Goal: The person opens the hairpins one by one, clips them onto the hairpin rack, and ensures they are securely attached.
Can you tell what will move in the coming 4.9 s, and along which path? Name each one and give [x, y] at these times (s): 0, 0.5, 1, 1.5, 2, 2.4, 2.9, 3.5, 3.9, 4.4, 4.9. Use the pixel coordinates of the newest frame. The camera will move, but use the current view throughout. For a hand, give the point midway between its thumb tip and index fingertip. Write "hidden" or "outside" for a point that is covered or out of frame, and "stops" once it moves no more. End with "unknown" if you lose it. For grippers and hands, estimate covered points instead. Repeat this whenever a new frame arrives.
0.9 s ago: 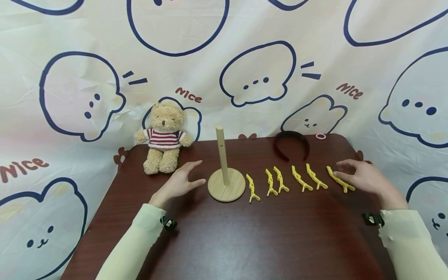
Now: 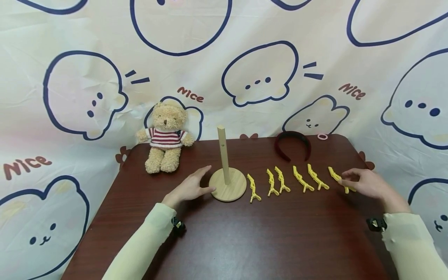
yellow hair clip: [339, 180] [339, 180] [340, 180] [341, 180] [341, 180] [342, 180] [342, 177] [333, 169] [321, 165] [303, 165] [286, 167]
right hand: [336, 179] [342, 184] [343, 189] [347, 193] [347, 194] [348, 194] [348, 188] [339, 178] [327, 174] [309, 173] [293, 174]

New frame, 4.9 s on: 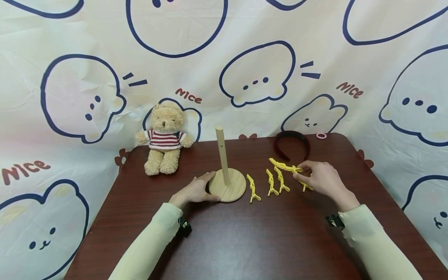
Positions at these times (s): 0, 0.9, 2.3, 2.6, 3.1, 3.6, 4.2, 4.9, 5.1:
yellow hair clip: [285, 166] [262, 175] [236, 181] [233, 182] [228, 182] stops
right hand: [292, 173] [270, 178] [243, 182] [240, 182] [236, 182] [235, 181] [235, 181] [243, 178] [249, 177]

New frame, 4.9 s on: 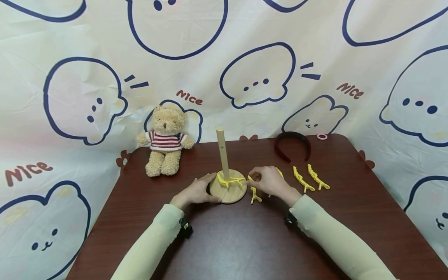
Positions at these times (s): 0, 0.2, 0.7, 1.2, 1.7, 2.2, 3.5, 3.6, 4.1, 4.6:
yellow hair clip: [317, 178] [317, 178] [317, 178] [317, 178] [317, 178] [317, 178] [317, 177] [317, 177] [317, 173] [307, 170]
right hand: [243, 179] [250, 178] [269, 174] [287, 173] [303, 176] [312, 179] [318, 190] [318, 190] [320, 184] [311, 178]

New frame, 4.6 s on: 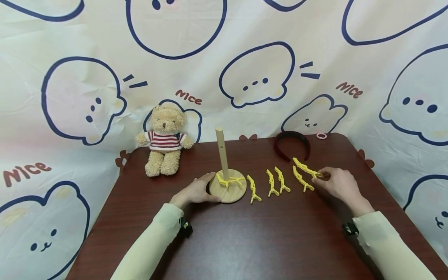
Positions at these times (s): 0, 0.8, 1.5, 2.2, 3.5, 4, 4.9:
yellow hair clip: [307, 170] [282, 169] [268, 172] [251, 176] [231, 178] stops
right hand: [311, 178] [291, 176] [276, 179] [262, 180] [239, 179] [235, 178] [235, 180]

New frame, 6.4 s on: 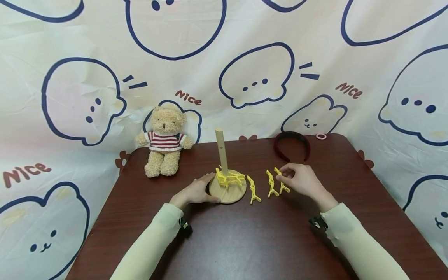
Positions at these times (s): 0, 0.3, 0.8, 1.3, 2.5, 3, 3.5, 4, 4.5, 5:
yellow hair clip: [301, 180] [301, 180] [301, 180] [301, 180] [301, 173] [288, 169] [274, 168] [262, 171] [250, 171] [239, 171]
right hand: [274, 175] [283, 176] [298, 182] [301, 190] [303, 181] [294, 177] [281, 176] [271, 176] [259, 175] [249, 174]

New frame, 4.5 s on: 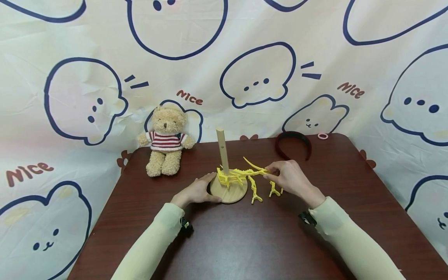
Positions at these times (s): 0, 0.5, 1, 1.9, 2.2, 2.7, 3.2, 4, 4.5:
yellow hair clip: [251, 171] [240, 170] [233, 171] [225, 170] [229, 170] stops
right hand: [260, 175] [250, 173] [241, 173] [234, 172] [234, 172] [235, 173] [239, 173] [268, 179] [281, 187]

